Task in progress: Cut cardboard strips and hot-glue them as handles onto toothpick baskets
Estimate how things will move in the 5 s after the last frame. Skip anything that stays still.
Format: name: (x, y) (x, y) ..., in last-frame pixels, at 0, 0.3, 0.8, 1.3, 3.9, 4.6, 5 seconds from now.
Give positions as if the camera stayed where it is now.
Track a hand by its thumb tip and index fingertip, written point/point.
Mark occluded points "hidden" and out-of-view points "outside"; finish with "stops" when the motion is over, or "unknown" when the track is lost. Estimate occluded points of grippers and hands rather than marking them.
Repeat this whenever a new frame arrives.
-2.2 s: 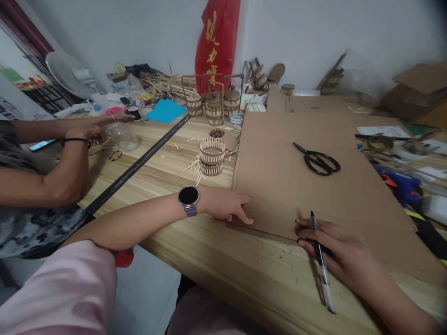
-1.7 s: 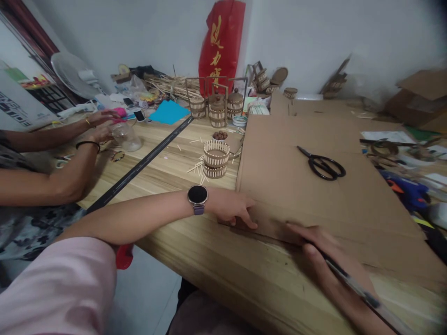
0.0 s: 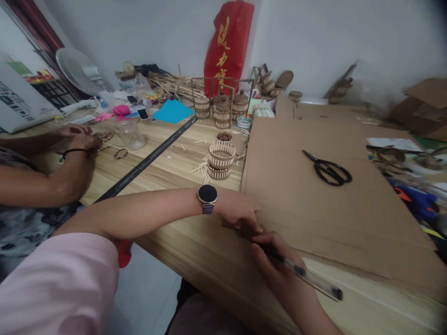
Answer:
black and clear pen: (299, 271) (284, 265) (311, 264) (396, 301) hidden hidden hidden
yellow and black utility knife: (438, 238) (438, 238) (438, 238) (438, 238) (438, 238) (438, 238) outside
black scissors: (328, 169) (328, 169) (328, 169) (328, 169) (328, 169) (327, 176) (333, 177)
left hand: (238, 224)/(253, 236) (238, 224)/(243, 233) (238, 224)/(255, 235) (236, 231)/(259, 228) (243, 234)/(249, 217) (232, 224)/(244, 218) (239, 226)/(244, 218)
right hand: (254, 243)/(253, 245) (246, 239)/(245, 239) (267, 241)/(265, 247) (351, 269)/(339, 256) unknown

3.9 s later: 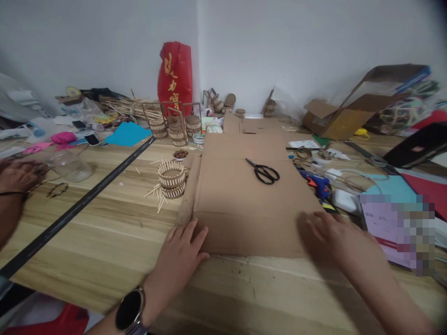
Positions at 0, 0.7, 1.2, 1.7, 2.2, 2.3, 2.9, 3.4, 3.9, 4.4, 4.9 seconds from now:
yellow and black utility knife: (328, 207) (328, 207) (343, 235) (332, 210) (328, 226) (314, 221) (288, 230) (286, 227) (279, 216) (279, 213) (285, 230)
left hand: (201, 248)/(205, 229) (191, 241)/(203, 231) (196, 241)/(202, 231) (194, 239)/(200, 229) (189, 235)/(199, 224) (189, 236)/(199, 224) (207, 242)/(204, 222) (226, 218)/(227, 215) (223, 221)/(226, 213) (222, 221)/(225, 213) (228, 221)/(225, 218)

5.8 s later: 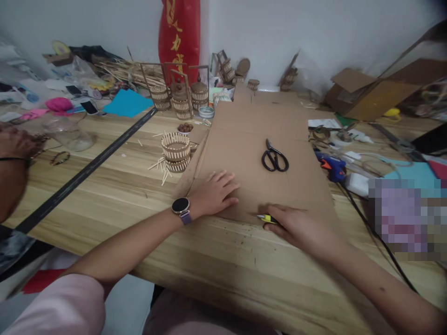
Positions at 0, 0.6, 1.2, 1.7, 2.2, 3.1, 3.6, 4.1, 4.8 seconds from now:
yellow and black utility knife: (272, 221) (253, 217) (251, 208) (249, 209) (247, 208) (243, 207) (241, 208) (240, 209) (245, 210)
left hand: (239, 201)/(238, 186) (234, 189)/(234, 184) (237, 187)/(234, 180) (237, 186)/(234, 180) (237, 187)/(234, 181) (236, 187)/(233, 179) (237, 188)/(236, 177) stops
right hand: (268, 223)/(263, 218) (253, 217)/(249, 215) (248, 211)/(251, 212) (246, 210)/(251, 213) (245, 210)/(247, 212) (245, 209)/(245, 211) (246, 207)/(246, 211) (249, 206)/(249, 210) (255, 209)/(252, 215)

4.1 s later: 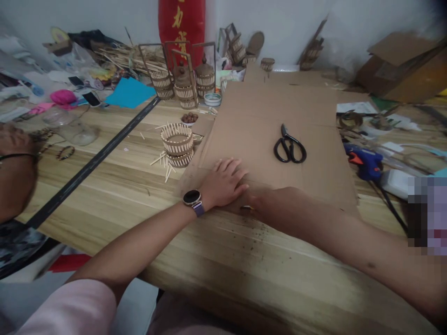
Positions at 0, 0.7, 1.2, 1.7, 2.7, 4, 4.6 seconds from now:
yellow and black utility knife: (249, 208) (255, 211) (259, 211) (266, 214) (252, 215) (251, 216) (257, 218)
right hand: (260, 206)/(259, 210) (267, 210)/(262, 216) (271, 211)/(266, 217) (274, 212)/(269, 216) (257, 215)/(255, 218) (261, 215)/(260, 220) (268, 217)/(264, 221)

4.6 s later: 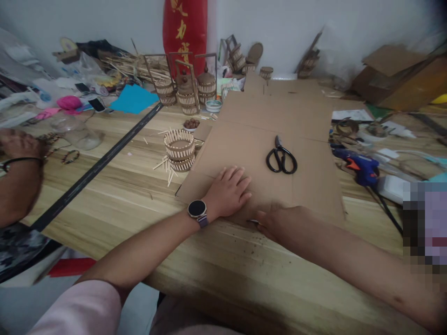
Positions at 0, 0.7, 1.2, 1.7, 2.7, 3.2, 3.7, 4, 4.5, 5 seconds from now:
yellow and black utility knife: (257, 222) (265, 226) (272, 229) (280, 232) (289, 236) (297, 239) (306, 242) (308, 241) (300, 246) (305, 249)
left hand: (250, 195)/(248, 179) (250, 195)/(248, 179) (250, 195)/(248, 179) (249, 194)/(248, 179) (249, 194)/(248, 179) (249, 194)/(248, 179) (249, 195)/(247, 179) (250, 194)/(249, 180) (294, 221)/(290, 198) (293, 220)/(288, 198)
right hand: (268, 222)/(264, 225) (274, 225)/(265, 225) (281, 230)/(271, 227) (286, 232)/(277, 230) (295, 235)/(286, 232) unknown

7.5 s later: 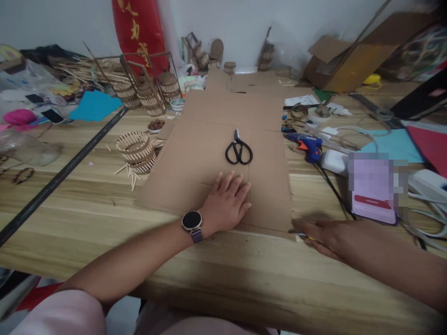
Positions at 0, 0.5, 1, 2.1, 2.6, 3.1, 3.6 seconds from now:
yellow and black utility knife: hidden hidden hidden (245, 221) (262, 225) (288, 232) (314, 237)
left hand: (250, 205)/(248, 185) (250, 204)/(248, 185) (250, 204)/(248, 184) (235, 183)/(242, 177) stops

